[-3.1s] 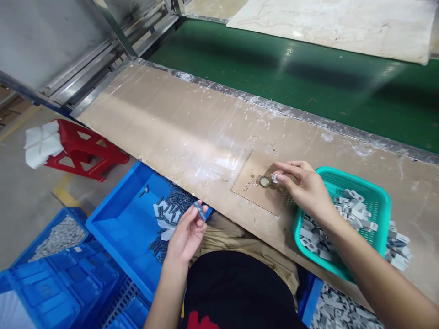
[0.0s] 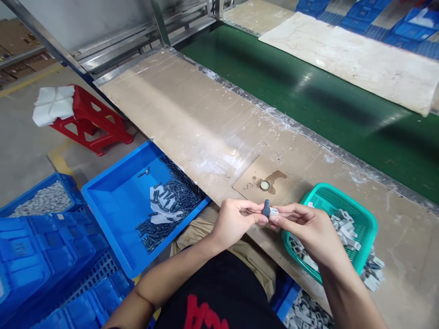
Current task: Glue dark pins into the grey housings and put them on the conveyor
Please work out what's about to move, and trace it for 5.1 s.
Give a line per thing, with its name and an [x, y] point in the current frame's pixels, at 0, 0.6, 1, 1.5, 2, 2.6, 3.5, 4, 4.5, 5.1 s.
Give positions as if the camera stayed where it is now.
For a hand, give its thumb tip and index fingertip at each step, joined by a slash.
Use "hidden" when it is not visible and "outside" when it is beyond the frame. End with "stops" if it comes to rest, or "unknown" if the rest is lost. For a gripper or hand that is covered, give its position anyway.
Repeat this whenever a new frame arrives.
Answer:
grey plastic housing: [274, 213] hidden hidden hidden [424, 172] outside outside outside hidden hidden
dark pin: [266, 209] hidden hidden hidden [423, 178] outside outside outside hidden hidden
grey plastic housing: hidden hidden hidden hidden hidden hidden hidden [294, 181] [266, 180] [278, 178]
dark pin: hidden hidden hidden hidden hidden hidden hidden hidden [170, 204] [223, 200]
left hand: [275, 219]/[269, 209] [281, 223]/[283, 215] [261, 205]/[252, 200] [185, 186]/[178, 183] [178, 213]/[165, 205] [176, 210]/[168, 205] [176, 206]/[173, 205] [179, 206]/[174, 204] [172, 199]/[172, 203] [225, 204]/[227, 202]
right hand: [272, 220]/[272, 214] [292, 232]/[272, 207] [340, 267]/[317, 233] [351, 241]/[342, 216] [426, 173]/[424, 179] [386, 206]/[378, 203] [304, 219]/[304, 211] [290, 185]/[290, 177] [271, 185]/[265, 181] [275, 183]/[276, 180]

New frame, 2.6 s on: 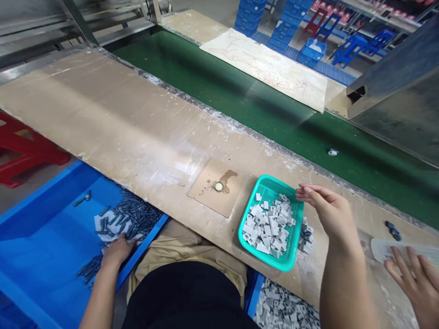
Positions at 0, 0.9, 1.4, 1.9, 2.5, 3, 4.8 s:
grey plastic housing: hidden hidden [225, 183] [206, 183] [210, 182] [202, 218] [318, 160]
dark pin: hidden hidden hidden [118, 233] [145, 219] [182, 210] [314, 163]
left hand: [134, 237]/[123, 234] [131, 233]/[128, 232] [136, 231]/[131, 231] [123, 227]/[126, 230] [171, 222]/[178, 218] [219, 214]/[214, 201] unknown
right hand: [304, 188]/[300, 186] [254, 213]/[254, 206] [234, 187]/[235, 178] [222, 188]/[218, 185] [222, 187]/[226, 183] [221, 216]/[225, 211] [313, 154]/[312, 162]

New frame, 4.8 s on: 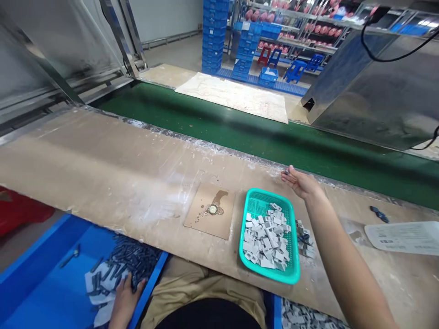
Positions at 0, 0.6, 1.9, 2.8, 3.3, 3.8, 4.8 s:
grey plastic housing: hidden hidden [189, 215] [175, 216] [122, 239] [116, 256] [182, 229]
dark pin: hidden hidden [120, 263] [123, 258] [117, 243] [93, 259] [182, 222]
right hand: [287, 164]/[289, 170] [281, 195]/[277, 192] [223, 209]/[224, 205] [215, 212]/[212, 208] [212, 228]/[215, 217] [212, 244]/[216, 229] [259, 233]/[246, 224]

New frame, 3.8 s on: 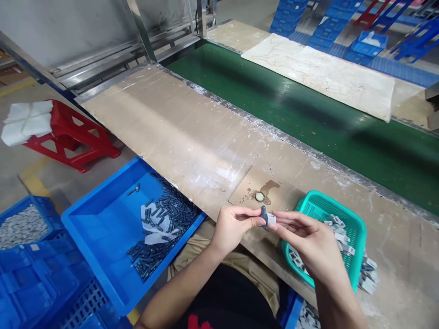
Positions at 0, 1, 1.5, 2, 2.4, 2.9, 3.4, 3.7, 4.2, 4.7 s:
grey plastic housing: [271, 219] hidden [402, 169] outside stops
dark pin: [264, 216] hidden [406, 172] outside outside outside outside outside outside hidden
grey plastic housing: hidden hidden hidden hidden [301, 215] [314, 213] [269, 196] [262, 196] [270, 197] [275, 220]
dark pin: hidden hidden hidden hidden hidden hidden [177, 213] [174, 211] [220, 210] [264, 216]
left hand: [271, 222]/[265, 213] [189, 190]/[183, 189] [180, 226]/[176, 221] [176, 222]/[174, 222] [178, 225]/[176, 224] [167, 217]/[167, 209] [175, 218]/[174, 209] [173, 216]/[173, 208] [221, 209]/[220, 206] [268, 217]/[263, 211]
right hand: [270, 229]/[272, 216] [347, 243]/[314, 224] [402, 169]/[391, 170] [338, 225]/[333, 218] [301, 217]/[296, 211] [312, 213]/[308, 208] [272, 197]/[267, 191] [267, 198]/[260, 191] [271, 200]/[270, 195] [273, 227]/[271, 219]

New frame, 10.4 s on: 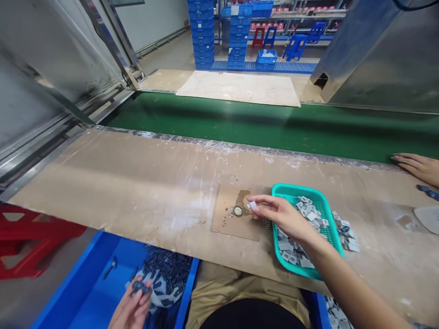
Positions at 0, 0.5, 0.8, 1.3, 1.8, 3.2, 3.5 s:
grey plastic housing: [252, 206] [239, 212] [238, 211] [241, 208] [248, 238] [323, 147] [319, 136]
dark pin: [141, 287] [189, 260] [208, 252] [221, 244] [237, 236] [321, 151] [315, 138]
left hand: [148, 288]/[142, 275] [191, 261]/[191, 251] [208, 255]/[208, 245] [219, 246]/[214, 237] [241, 241]/[234, 230] unknown
right hand: [254, 208]/[247, 201] [245, 213]/[236, 209] [243, 213]/[236, 210] [244, 210]/[240, 205] [248, 247]/[248, 236] [319, 140]/[316, 144] [325, 145]/[321, 146]

